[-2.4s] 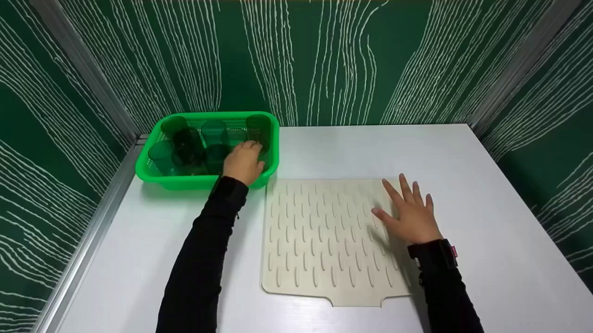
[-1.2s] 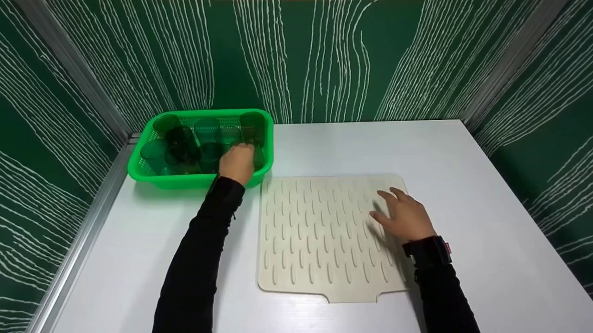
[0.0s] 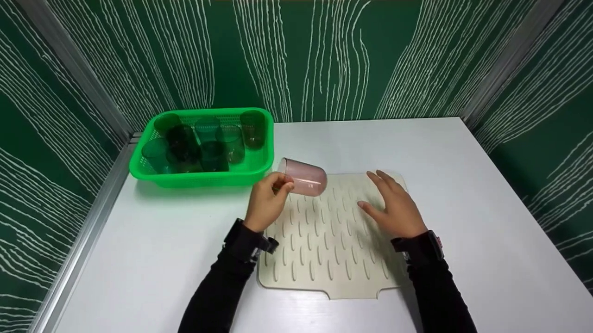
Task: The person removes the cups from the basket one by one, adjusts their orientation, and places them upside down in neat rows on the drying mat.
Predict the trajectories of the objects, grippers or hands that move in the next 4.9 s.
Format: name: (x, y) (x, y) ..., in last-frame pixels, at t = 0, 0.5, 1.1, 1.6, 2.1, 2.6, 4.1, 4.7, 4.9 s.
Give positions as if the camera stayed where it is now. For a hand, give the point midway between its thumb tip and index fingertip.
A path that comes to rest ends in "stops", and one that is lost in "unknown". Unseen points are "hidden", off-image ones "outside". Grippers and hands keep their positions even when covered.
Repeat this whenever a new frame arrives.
small pink translucent cup: (303, 178) (328, 196) (332, 200) (331, 202) (325, 199) (316, 177) (287, 182) stops
left hand: (305, 182) (324, 197) (329, 202) (329, 204) (320, 199) (299, 190) (268, 185) (271, 182) (270, 180)
right hand: (377, 186) (360, 191) (348, 195) (346, 199) (342, 194) (330, 169) (293, 171) stops

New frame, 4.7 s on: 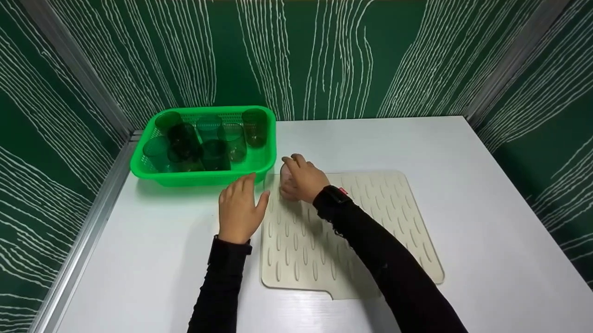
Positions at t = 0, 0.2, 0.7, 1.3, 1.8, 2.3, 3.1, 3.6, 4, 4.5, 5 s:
dark gray translucent cup: (216, 155) (216, 155) (216, 155) (216, 155) (216, 155) (216, 155) (216, 155) (214, 154) (215, 152) (217, 144) (241, 144)
left hand: (274, 181) (273, 179) (275, 180) (280, 184) (280, 185) (268, 171) (239, 146) (233, 156) (232, 155) (237, 145) (261, 150)
right hand: (294, 171) (293, 169) (318, 177) (369, 177) (374, 186) (375, 186) (378, 188) (377, 192) stops

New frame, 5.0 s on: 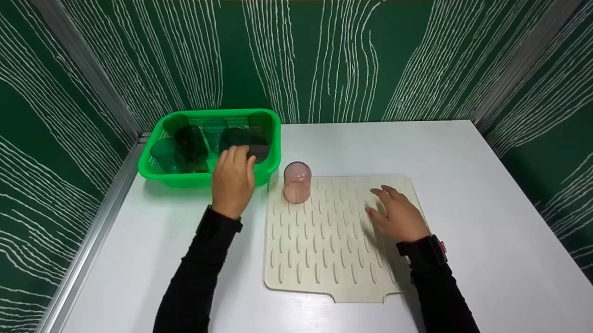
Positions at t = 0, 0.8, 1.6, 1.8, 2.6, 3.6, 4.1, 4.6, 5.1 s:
dark gray translucent cup: (245, 145) (305, 188) (335, 207) (335, 209) (344, 198) (355, 183) (350, 187) stops
left hand: (265, 152) (310, 193) (332, 207) (331, 207) (320, 202) (299, 198) (291, 202) stops
right hand: (382, 198) (372, 194) (349, 207) (347, 209) (358, 198) (365, 172) (358, 177) (355, 177) (351, 178)

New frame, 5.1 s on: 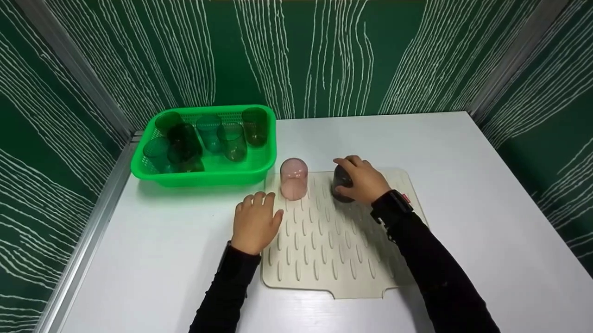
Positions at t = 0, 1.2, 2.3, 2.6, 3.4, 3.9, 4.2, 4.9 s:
left hand: (288, 202) (289, 200) (287, 196) (283, 190) (265, 142) (252, 139) (250, 138) (246, 145)
right hand: (348, 172) (360, 170) (381, 184) (380, 185) (380, 186) (383, 190) (384, 193) (382, 196)

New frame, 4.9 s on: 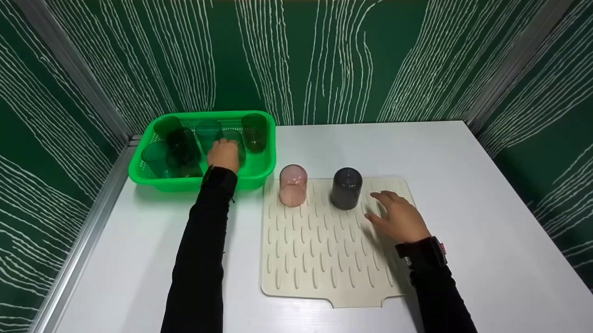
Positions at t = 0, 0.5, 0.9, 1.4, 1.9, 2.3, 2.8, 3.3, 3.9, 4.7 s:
larger pink translucent cup: (233, 145) (230, 145) (229, 138) (251, 132) (297, 169) (306, 190) (314, 197) (332, 203) (339, 210) (346, 212)
left hand: (245, 151) (244, 149) (246, 138) (267, 139) (310, 177) (314, 199) (319, 204) (326, 208) (331, 212) (331, 213)
right hand: (381, 203) (381, 203) (382, 202) (382, 201) (383, 199) (384, 198) (383, 192) (369, 195) (352, 208) (362, 203)

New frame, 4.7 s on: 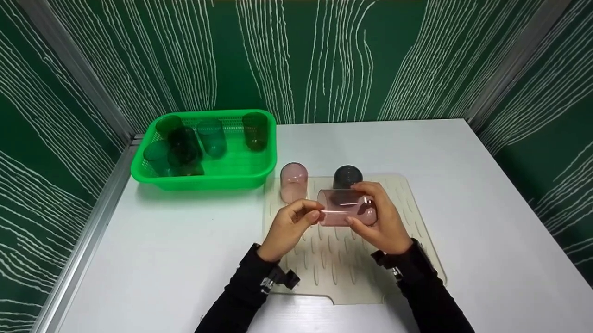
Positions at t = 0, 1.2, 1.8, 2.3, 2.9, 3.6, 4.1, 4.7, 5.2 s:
larger pink translucent cup: (347, 208) (392, 182) stops
left hand: (332, 210) (289, 195) (291, 196) (291, 197) (291, 196) (282, 194) (281, 195) (281, 195) (279, 186)
right hand: (362, 200) (405, 168) (398, 174) (393, 172) (393, 166) (388, 178) (382, 191) (388, 197) (389, 198)

